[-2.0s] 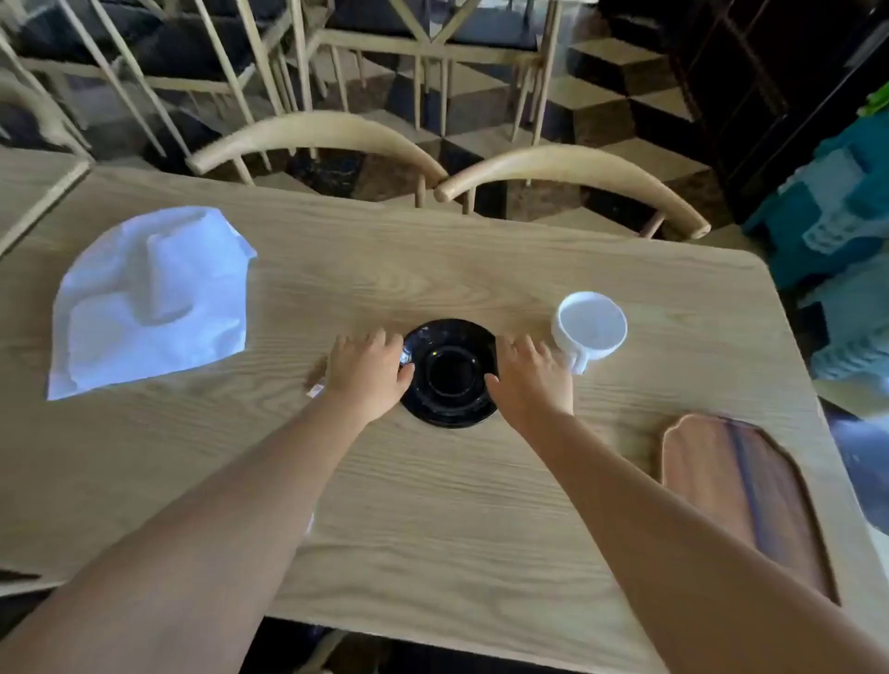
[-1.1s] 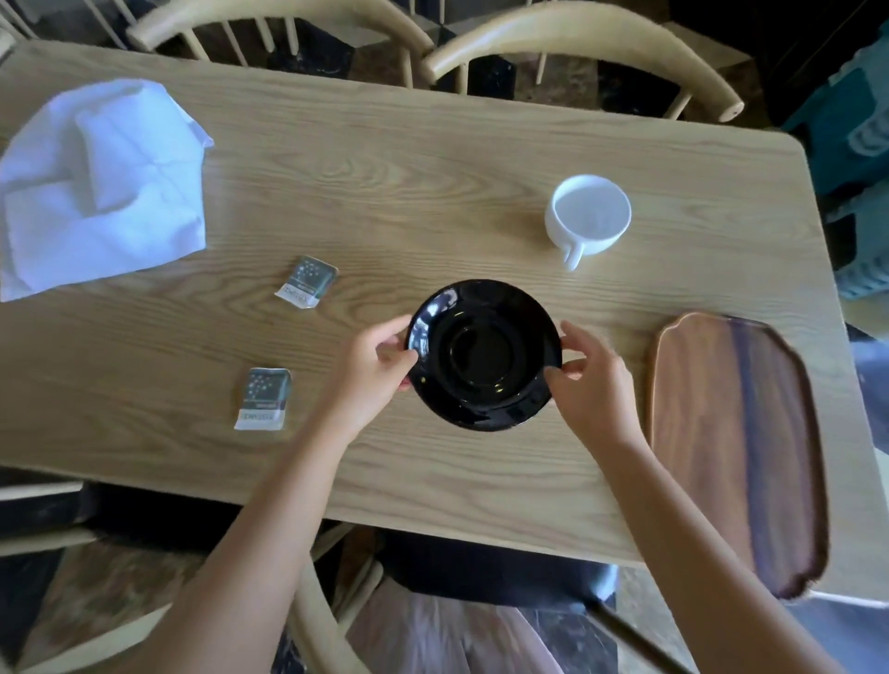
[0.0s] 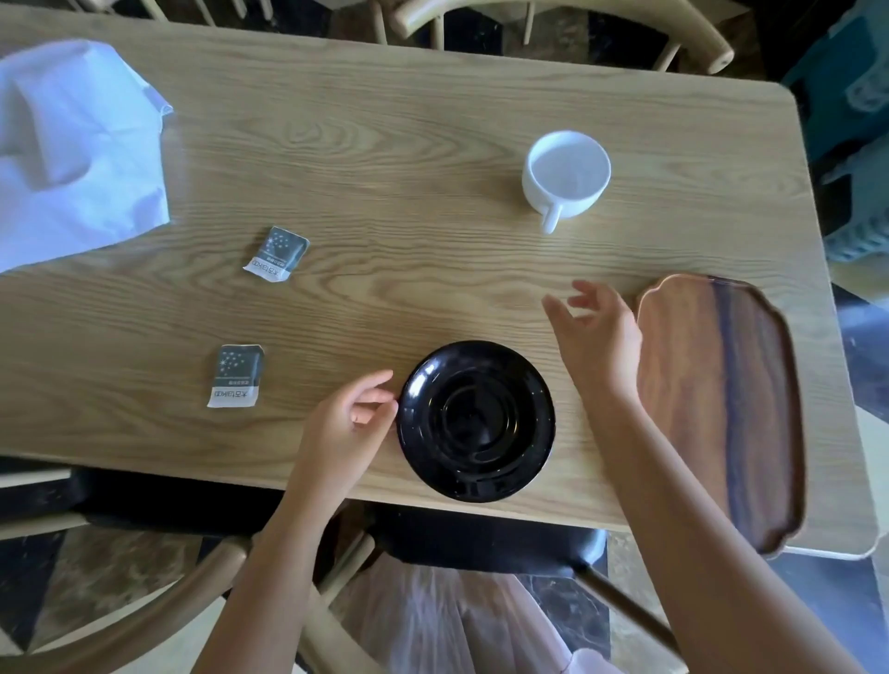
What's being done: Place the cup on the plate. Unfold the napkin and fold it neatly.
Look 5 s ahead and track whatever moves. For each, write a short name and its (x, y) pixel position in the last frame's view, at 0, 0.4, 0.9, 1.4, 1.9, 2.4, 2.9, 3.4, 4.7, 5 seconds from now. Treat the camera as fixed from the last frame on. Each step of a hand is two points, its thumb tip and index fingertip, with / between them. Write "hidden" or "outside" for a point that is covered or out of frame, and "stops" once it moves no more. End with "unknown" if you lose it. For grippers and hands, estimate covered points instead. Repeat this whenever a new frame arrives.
white cup: (565, 175) (566, 175) (563, 171) (531, 214) (520, 242) (489, 373) (476, 406) (479, 409) (464, 423) (464, 423)
left hand: (395, 400)/(399, 368) (453, 273)/(463, 205) (487, 227)/(535, 176) (501, 271)/(469, 170) (500, 284)/(490, 209) (452, 424)/(433, 345) (446, 459)/(427, 383) (459, 458)/(434, 369) outside outside
right hand: (546, 295)/(568, 282) (539, 218)/(555, 220) (569, 221)/(570, 219) (557, 256)/(579, 206) (529, 288)/(554, 221) (511, 433)/(523, 338) (497, 463)/(512, 367) (550, 427)/(536, 411) (22, 370)/(41, 308) outside

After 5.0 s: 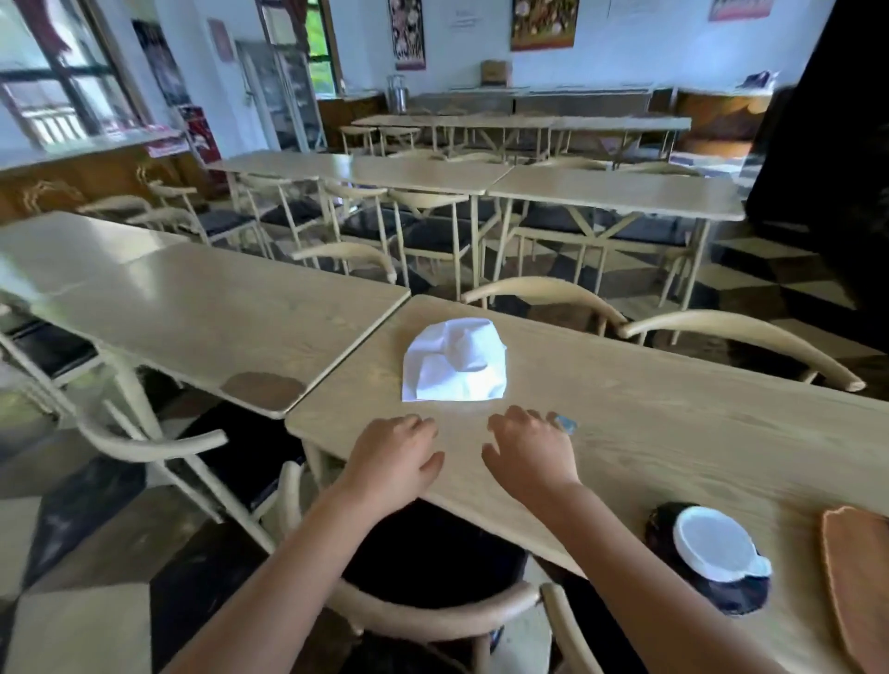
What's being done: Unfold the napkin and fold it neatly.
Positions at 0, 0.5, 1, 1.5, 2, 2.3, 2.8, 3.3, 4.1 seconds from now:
white cloth napkin: (456, 361) (456, 361) (456, 361) (460, 371) (434, 335) (400, 350) (395, 345) (399, 353) (429, 352)
left hand: (442, 450)/(429, 437) (347, 423)/(353, 394) (418, 373)/(429, 353) (435, 372)/(438, 374) (443, 328)/(443, 323) (416, 293)/(414, 287) (347, 322)/(341, 326) (348, 273)/(339, 279) (341, 353)/(344, 361)
right hand: (488, 438)/(492, 422) (424, 428)/(432, 410) (447, 389)/(450, 363) (468, 382)/(466, 384) (435, 340)/(449, 306) (404, 313)/(415, 273) (404, 258)/(405, 269) (457, 276)/(465, 289) (467, 400)/(459, 386)

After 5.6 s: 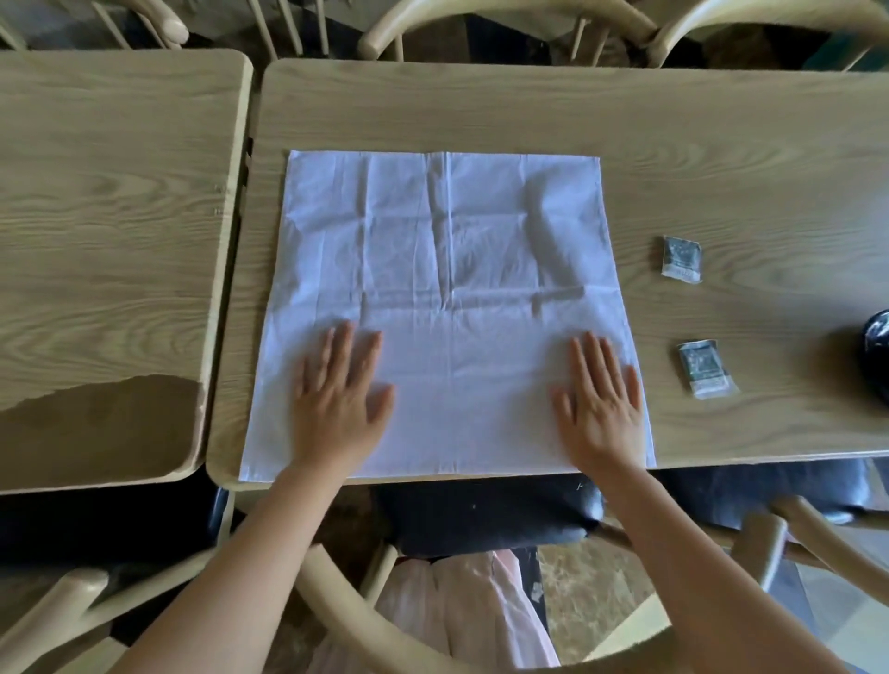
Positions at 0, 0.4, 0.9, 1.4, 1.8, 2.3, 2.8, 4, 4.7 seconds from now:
white cloth napkin: (447, 313) (448, 309) (448, 309) (448, 309) (448, 309) (448, 309) (451, 315) (460, 330) (454, 317)
left hand: (388, 382)/(369, 333) (417, 326)/(411, 278) (352, 282)/(317, 244) (430, 220)/(426, 176) (368, 199)/(337, 158) (378, 430)/(374, 363) (322, 462)/(323, 468) (317, 258)/(319, 257) (307, 237)/(307, 235)
right hand: (563, 388)/(580, 340) (506, 329)/(522, 281) (568, 294)/(594, 254) (495, 210)/(499, 171) (551, 200)/(568, 163) (545, 408)/(541, 347) (592, 470)/(574, 439) (566, 257)/(564, 254) (555, 222)/(563, 218)

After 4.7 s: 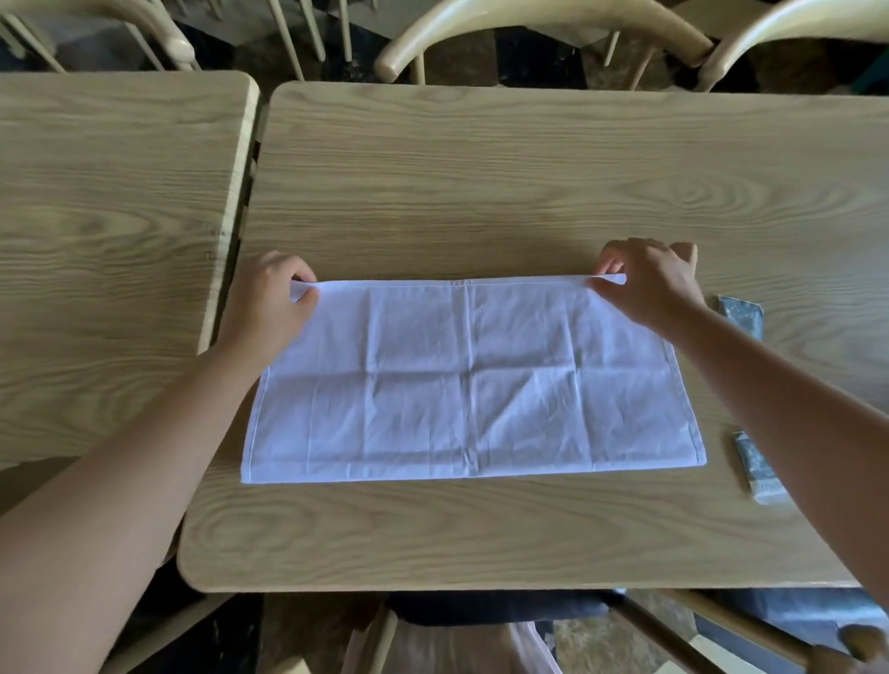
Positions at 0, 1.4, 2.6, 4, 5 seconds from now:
white cloth napkin: (469, 375) (469, 384) (474, 443) (379, 467) (485, 472)
left hand: (306, 288)/(306, 285) (459, 438)/(453, 376) (541, 556)/(522, 472) (289, 419)/(257, 438) (415, 420)/(404, 369)
right hand: (589, 275)/(599, 271) (519, 422)/(523, 362) (682, 532)/(719, 510) (281, 529)/(274, 521) (533, 456)/(563, 400)

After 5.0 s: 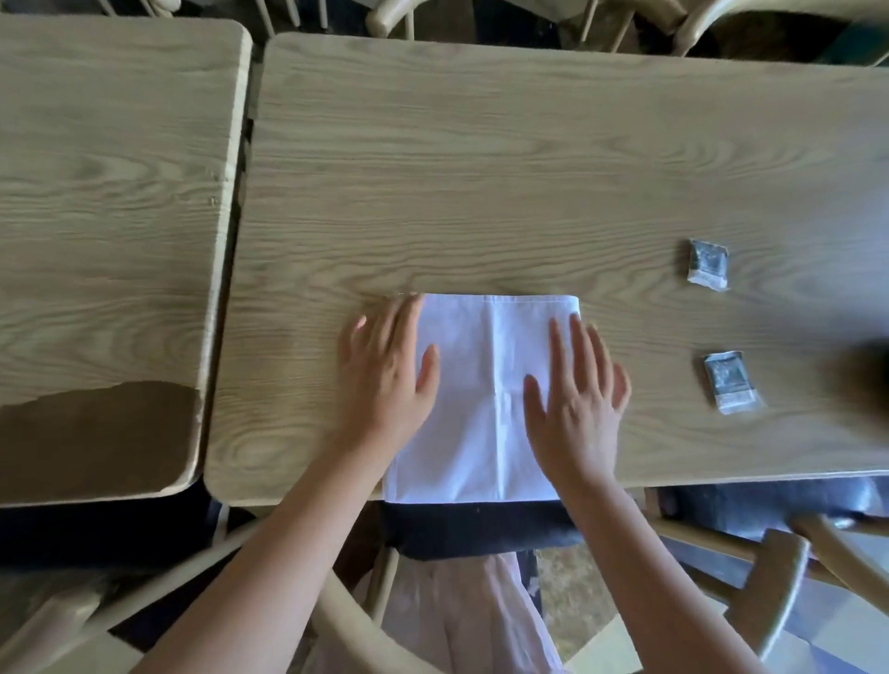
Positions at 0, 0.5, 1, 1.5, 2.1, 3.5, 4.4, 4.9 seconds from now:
white cloth napkin: (483, 397) (483, 397) (483, 397) (483, 397) (488, 406) (483, 352) (483, 350) (510, 364)
left hand: (427, 342)/(415, 298) (439, 358)/(431, 303) (503, 446)/(507, 391) (432, 478)/(424, 398) (381, 471)/(417, 407) (389, 366)/(379, 359) (443, 369)/(437, 308) (490, 312)/(533, 293)
right hand: (532, 376)/(558, 324) (566, 352)/(580, 302) (512, 443)/(517, 388) (567, 453)/(577, 396) (578, 477)/(571, 415) (584, 371)/(583, 380) (533, 371)/(542, 315) (515, 490)/(540, 427)

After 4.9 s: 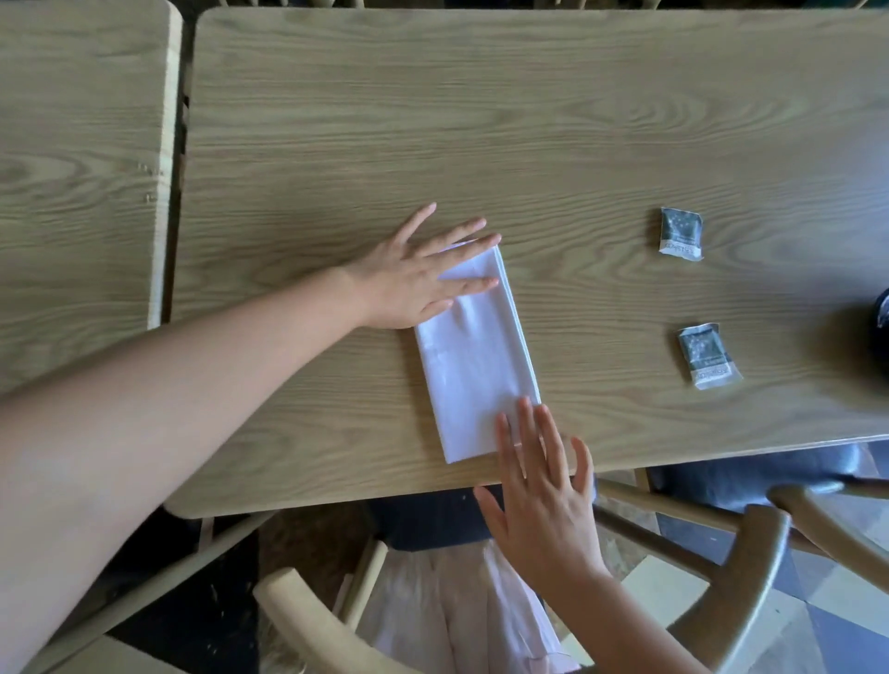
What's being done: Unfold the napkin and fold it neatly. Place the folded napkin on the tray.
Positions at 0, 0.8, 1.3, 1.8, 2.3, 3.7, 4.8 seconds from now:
white cloth napkin: (475, 352) (457, 376) (461, 368) (460, 326) (466, 327) (485, 328) hidden
left hand: (451, 298)/(495, 275) (376, 445)/(424, 381) (392, 402)/(417, 382) (402, 346)/(400, 366) (442, 336)/(438, 272) (460, 299)/(460, 306) unknown
right hand: (485, 482)/(509, 416) (512, 451)/(492, 453) (502, 449)/(500, 388) (494, 353)/(507, 370) (498, 349)/(509, 261) (493, 321)/(557, 241) unknown

